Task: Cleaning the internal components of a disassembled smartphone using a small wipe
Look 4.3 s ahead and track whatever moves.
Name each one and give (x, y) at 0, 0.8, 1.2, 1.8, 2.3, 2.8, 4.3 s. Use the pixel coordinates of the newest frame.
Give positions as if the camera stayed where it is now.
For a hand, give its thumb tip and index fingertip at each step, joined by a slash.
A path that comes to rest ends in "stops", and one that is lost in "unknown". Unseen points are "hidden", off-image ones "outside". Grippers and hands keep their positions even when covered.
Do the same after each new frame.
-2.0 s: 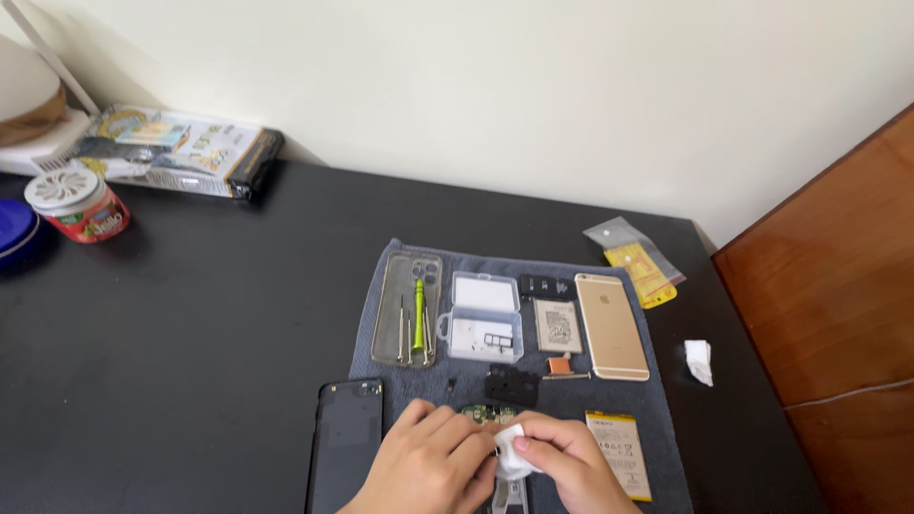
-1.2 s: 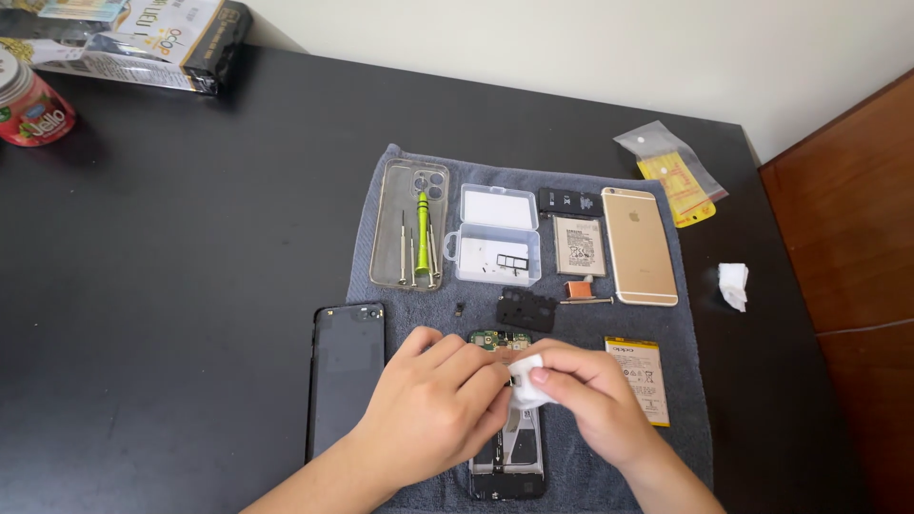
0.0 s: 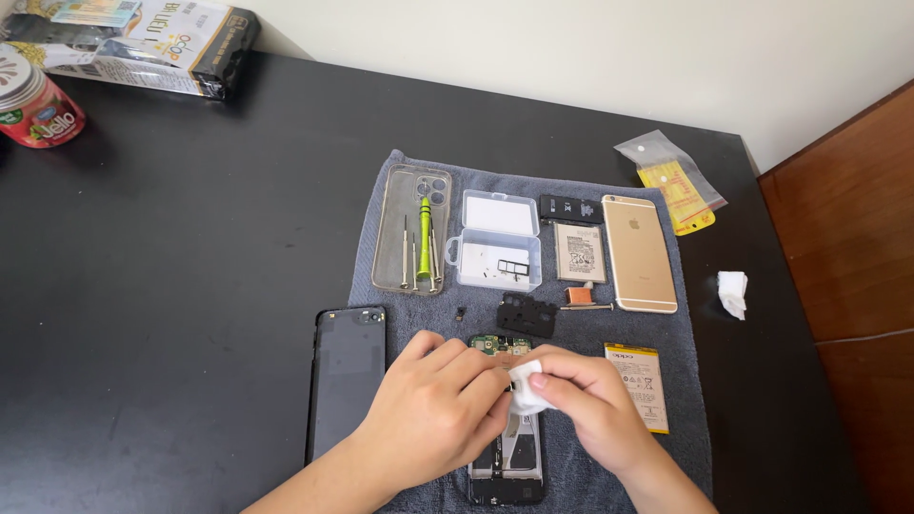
small white wipe: (527, 388) (529, 387) (523, 391) (529, 388) (528, 388) (529, 387) (506, 377)
left hand: (508, 384)/(494, 387) (507, 383)/(495, 385) (508, 385)/(497, 385) (507, 383)/(492, 386) (507, 383)/(490, 387) (506, 382)/(491, 389) (481, 378)/(484, 379)
right hand: (530, 380)/(504, 383) (532, 379)/(504, 378) (523, 385)/(502, 391) (532, 378)/(504, 380) (531, 380)/(502, 379) (533, 380)/(506, 381) (518, 393)/(504, 379)

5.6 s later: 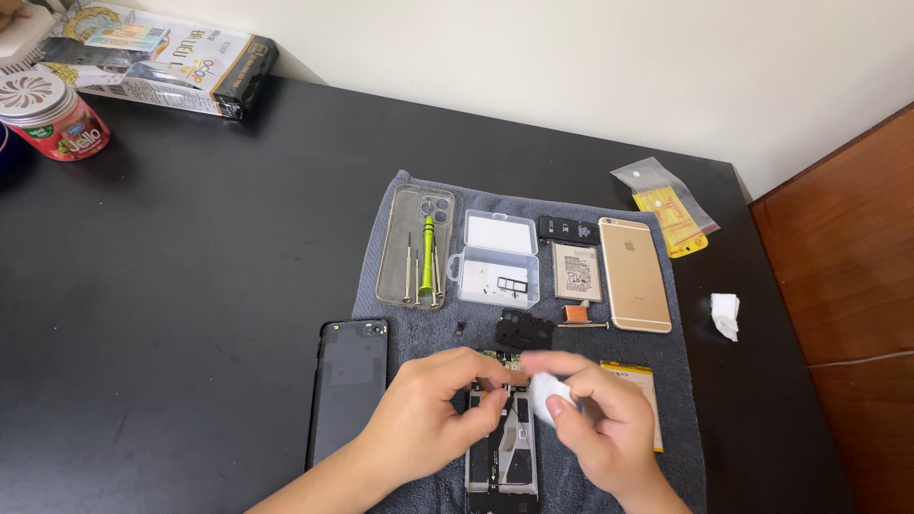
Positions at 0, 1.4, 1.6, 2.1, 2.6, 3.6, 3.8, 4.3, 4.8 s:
small white wipe: (548, 395) (517, 400) (518, 401) (517, 403) (517, 403) (517, 402) (519, 393) (526, 404) (519, 402)
right hand: (552, 400)/(566, 415) (527, 403)/(514, 395) (526, 399)/(514, 393) (523, 400)/(516, 398) (524, 400)/(515, 398) (525, 400)/(515, 397) (528, 398)/(517, 389) (529, 399)/(532, 395) (525, 399)/(525, 397)

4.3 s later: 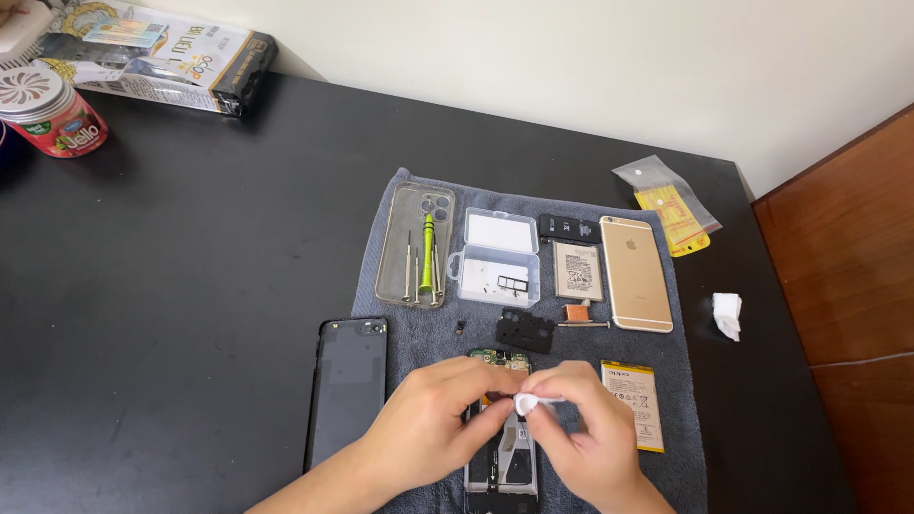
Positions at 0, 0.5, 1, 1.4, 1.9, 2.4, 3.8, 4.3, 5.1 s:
small white wipe: (527, 404) (520, 403) (519, 405) (521, 408) (573, 366) (582, 378) stops
tiny black camera module: (511, 397) (512, 396) (511, 397) (511, 396) (486, 368) (479, 357) (481, 361) (484, 363) hidden
left hand: (512, 402)/(525, 388) (511, 403)/(523, 389) (511, 403)/(521, 390) (510, 402)/(522, 388) (479, 376)/(483, 371) (473, 362)/(482, 357) (478, 363)/(480, 358) (480, 365)/(483, 358) (477, 368)/(466, 377)
right hand: (530, 399)/(533, 395) (526, 399)/(526, 396) (528, 403)/(546, 412) (524, 404)/(549, 418) (571, 365)/(570, 374) (567, 360)/(568, 365) (545, 376)/(545, 371) stops

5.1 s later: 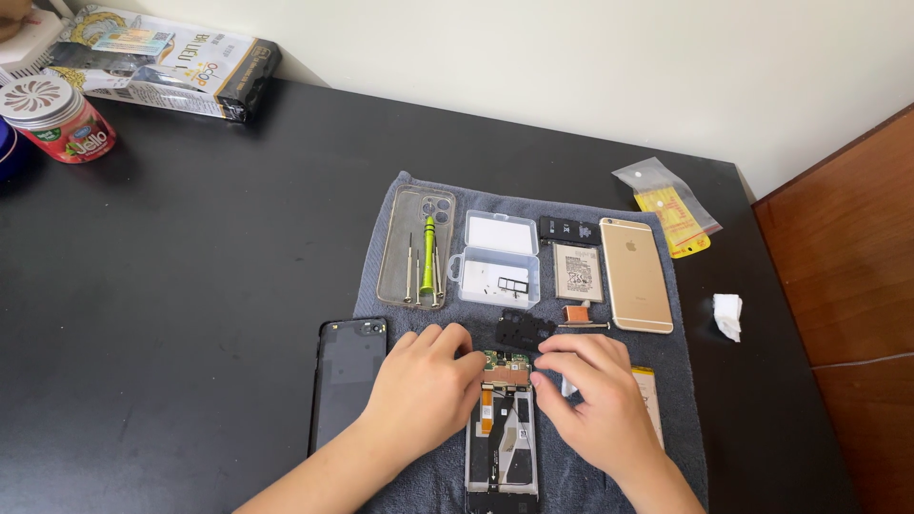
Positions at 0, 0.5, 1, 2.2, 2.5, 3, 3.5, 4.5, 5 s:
small white wipe: (568, 385) (568, 385) (568, 385) (568, 385) (568, 385) (565, 371) (562, 362) (571, 375) (548, 405)
tiny black module with connector: hidden hidden hidden hidden hidden hidden hidden (474, 353) (504, 379)
left hand: (476, 369)/(465, 377) (473, 368)/(465, 371) (459, 371)/(458, 383) (464, 382)/(457, 388) (460, 376)/(456, 385) (463, 374)/(458, 372) (432, 341)/(446, 337) (469, 357)/(462, 356) (491, 379)/(517, 373)
right hand: (537, 376)/(537, 372) (535, 376)/(537, 370) (537, 377)/(537, 372) (486, 394)/(485, 372) (487, 394)/(484, 373) (507, 378)/(505, 355) (542, 361)/(542, 337) (562, 365)/(553, 364) (522, 388)/(539, 391)

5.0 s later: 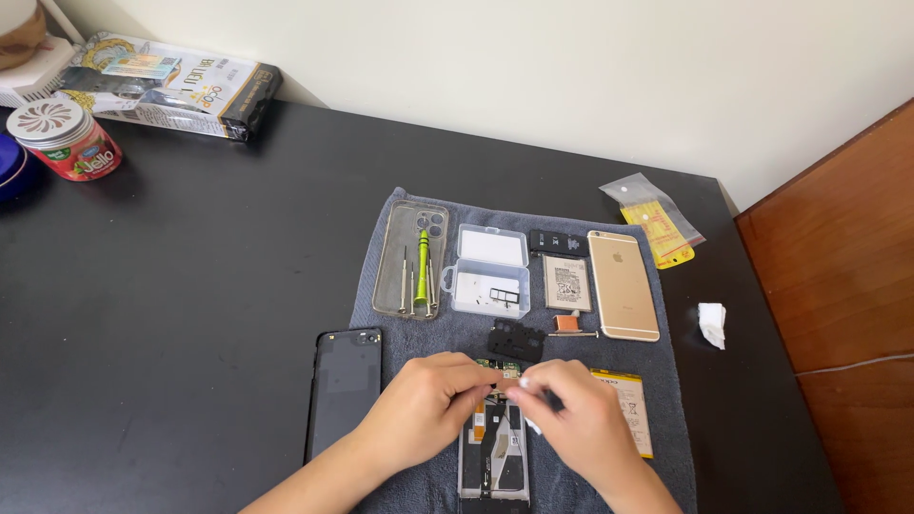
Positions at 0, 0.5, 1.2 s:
small white wipe: (528, 400) (501, 400) (500, 397)
left hand: (483, 386)/(508, 380) (490, 390)/(501, 394) (488, 393)/(489, 392)
right hand: (514, 395)/(530, 398) (504, 400)/(502, 396) (512, 398)/(507, 390)

